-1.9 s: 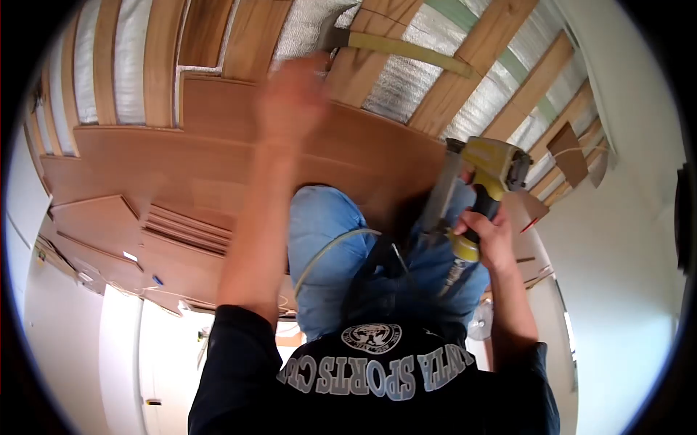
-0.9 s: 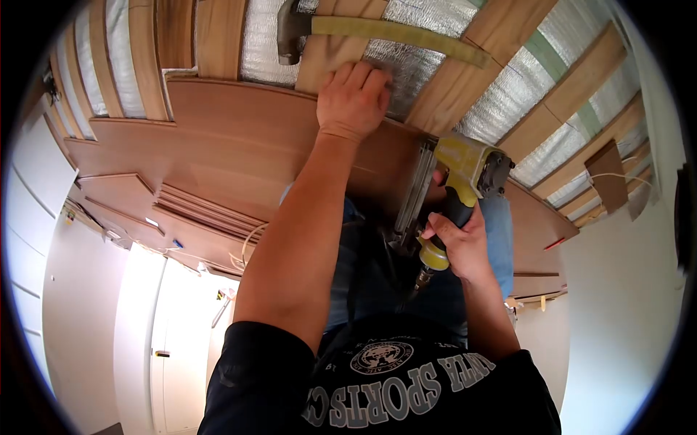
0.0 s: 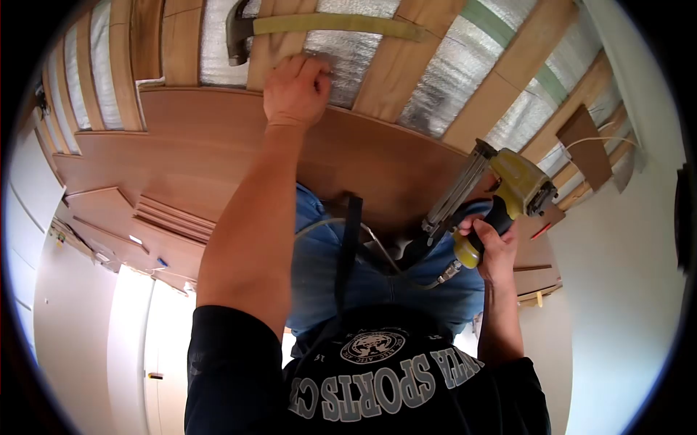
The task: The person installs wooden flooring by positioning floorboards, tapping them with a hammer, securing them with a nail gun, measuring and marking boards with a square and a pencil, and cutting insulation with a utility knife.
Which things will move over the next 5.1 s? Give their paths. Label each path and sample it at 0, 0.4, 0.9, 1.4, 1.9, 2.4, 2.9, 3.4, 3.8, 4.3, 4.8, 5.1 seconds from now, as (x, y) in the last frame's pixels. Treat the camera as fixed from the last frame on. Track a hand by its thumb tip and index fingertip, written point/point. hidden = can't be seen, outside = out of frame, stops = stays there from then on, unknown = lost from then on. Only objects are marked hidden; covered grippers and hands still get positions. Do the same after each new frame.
yellow pneumatic nail gun: (499, 198) (482, 189) (491, 191) (528, 211) (535, 139) (531, 134) (532, 192) outside (307, 372) (307, 348) (306, 324) (306, 310)
cardboard piece with pile of nail strips: hidden hidden hidden hidden (235, 281) (235, 281) (235, 281) (235, 281) (235, 281) (235, 281) (227, 276) (222, 272)
beige air hose: (321, 224) (316, 239) (316, 249) (354, 253) (389, 222) (258, 235) (254, 244) (274, 320) (266, 291) (274, 269) stops
left hand: (317, 71)/(323, 68) (320, 72)/(324, 72) (318, 69)/(324, 69) (316, 67)/(322, 68) (318, 80)/(313, 76) (320, 95)/(321, 83) (439, 302)/(425, 268) (391, 412)/(376, 413) (235, 322)/(235, 317) unknown
right hand: (476, 222)/(482, 199) (469, 215)/(476, 182) (475, 214)/(479, 186) (514, 230)/(517, 215) (529, 148)/(535, 140) (526, 119)/(535, 129) (555, 189)/(549, 191) outside/(391, 432) (297, 396)/(302, 384) unknown

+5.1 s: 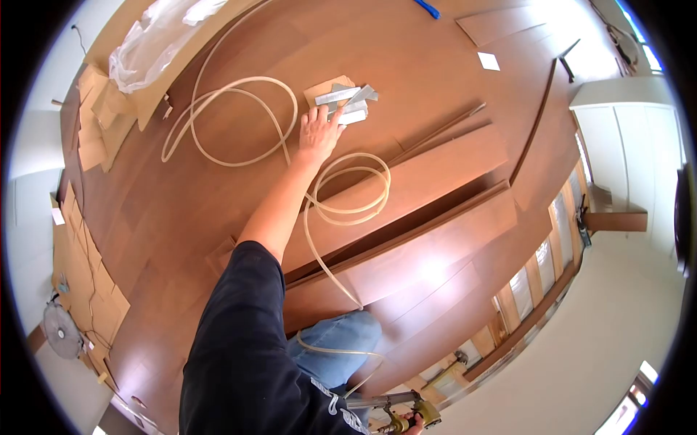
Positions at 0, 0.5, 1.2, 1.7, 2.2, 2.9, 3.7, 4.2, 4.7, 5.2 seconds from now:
yellow pneumatic nail gun: (408, 410) (395, 423) (407, 433) outside outside outside outside outside (384, 418) (385, 416)
single silver nail strip: (337, 96) (346, 94) (399, 168) outside outside outside hidden hidden hidden hidden
cardboard piece with pile of nail strips: (338, 101) (353, 105) stops
beige air hose: (325, 266) (325, 266) (335, 283) (388, 286) (381, 355) (383, 356) (384, 346) (298, 339) (273, 350) (270, 355)
left hand: (341, 129)/(340, 110) (339, 111)/(336, 106) (399, 177)/(398, 172) outside outside outside outside (422, 389)/(420, 386) (416, 385)/(417, 384) (416, 385)/(416, 384)
right hand: (417, 416)/(411, 415) (407, 426)/(405, 424) outside outside outside outside outside outside (383, 422)/(384, 415) (384, 420)/(385, 414)

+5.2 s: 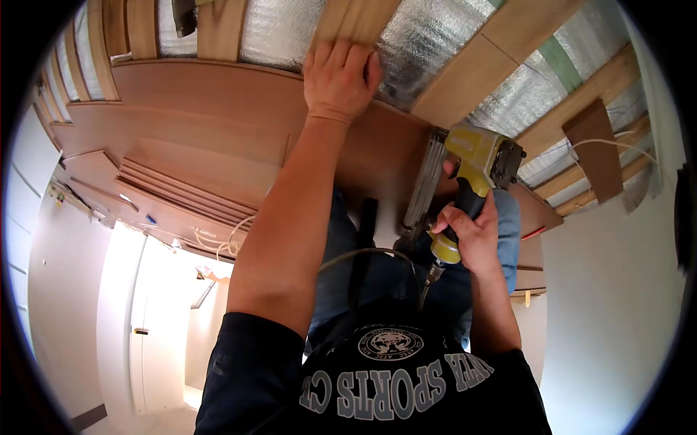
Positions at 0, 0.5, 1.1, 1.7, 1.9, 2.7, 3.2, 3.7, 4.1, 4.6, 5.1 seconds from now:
yellow pneumatic nail gun: (466, 179) (473, 185) (504, 210) (522, 212) (522, 211) (533, 219) (523, 222) (489, 349) (261, 391) (223, 194) (226, 174)
beige air hose: (359, 251) (361, 251) (353, 252) (364, 258) (361, 257) (365, 255) (366, 252) (359, 270) (240, 349) (243, 227) (282, 208)
left hand: (373, 53)/(368, 53) (372, 53)/(367, 53) (371, 56)/(367, 55) (370, 51)/(365, 51) (370, 51)/(364, 52) (370, 52)/(364, 52) (372, 52)/(364, 52) (383, 141)/(388, 116) (259, 369)/(240, 353) (230, 217)/(218, 212) (237, 195)/(227, 193)
right hand: (448, 210)/(458, 174) (455, 214)/(468, 180) (482, 230)/(493, 204) (505, 231)/(516, 204) (505, 230)/(514, 205) (517, 235)/(525, 212) (508, 238)/(514, 219) (472, 352)/(483, 343) (285, 396)/(273, 392) (473, 326)/(477, 322) (467, 324)/(474, 317)

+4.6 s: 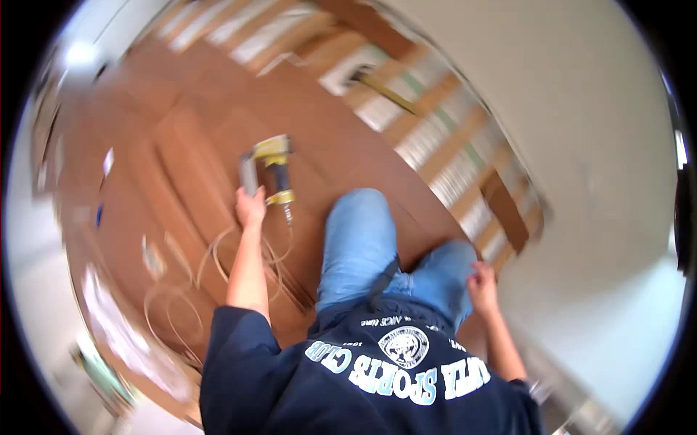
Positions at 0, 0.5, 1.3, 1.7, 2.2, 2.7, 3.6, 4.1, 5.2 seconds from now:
red pencil: (473, 297) (473, 297) (473, 297) (473, 297) (483, 301) hidden hidden (469, 295) (422, 340)
beige air hose: (223, 239) (250, 252) (226, 239) (214, 232) stops
left hand: (261, 187)/(244, 186) (271, 182)/(252, 186) (270, 199)/(266, 193) (300, 300)/(295, 287) (293, 368)/(287, 360) (302, 365)/(298, 358) (305, 304)/(303, 297) (296, 299)/(298, 291) (295, 257)/(293, 256)
right hand: (468, 280)/(470, 267) (448, 366)/(450, 363) (413, 364)/(413, 360) (463, 316)/(468, 315) (475, 296)/(486, 288) (469, 293)/(479, 284) (482, 280)/(485, 270) (469, 297)/(470, 293) (429, 345)/(430, 343)

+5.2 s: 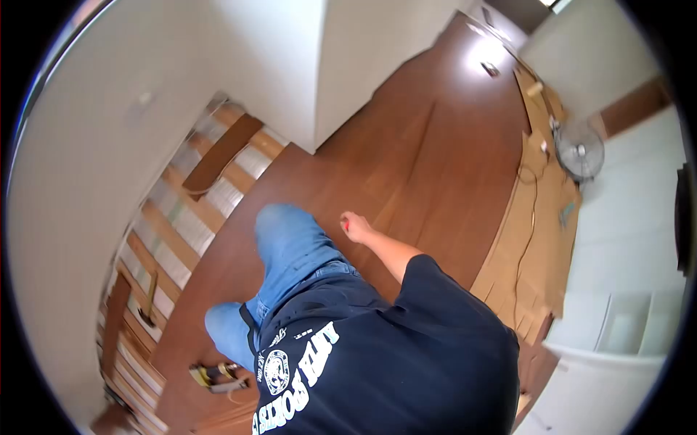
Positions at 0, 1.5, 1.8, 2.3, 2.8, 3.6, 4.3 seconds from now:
red pencil: (345, 225) (270, 335) (325, 392) (186, 345) outside outside outside
left hand: (257, 365)/(261, 364) (275, 412)/(260, 405) outside (575, 295)/(569, 289) (549, 390)/(541, 390) (575, 421)/(570, 418) (571, 417)/(569, 418)
right hand: (341, 224)/(342, 219) (273, 342)/(270, 344) (332, 395)/(322, 390) (216, 336)/(212, 334) outside outside outside

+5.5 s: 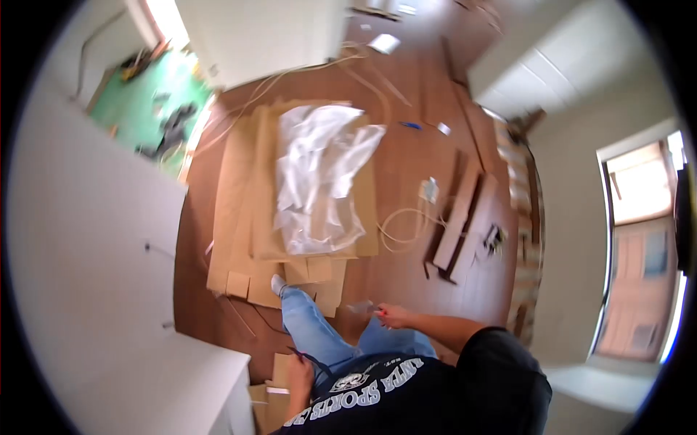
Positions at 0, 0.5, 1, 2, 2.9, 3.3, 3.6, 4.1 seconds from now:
red pencil: (380, 313) (474, 369) (513, 373) (541, 326) (520, 270) stops
metal try square: (363, 308) (464, 354) (500, 355) (528, 320) (506, 263) stops
left hand: (305, 357)/(305, 355) (426, 347)/(416, 346) (507, 328)/(497, 327) (540, 266)/(538, 269) (518, 268)/(521, 267) stops
right hand: (373, 314)/(378, 317) (478, 363)/(472, 359) (517, 366)/(511, 367) (541, 321)/(538, 322) (516, 268)/(518, 266) stops

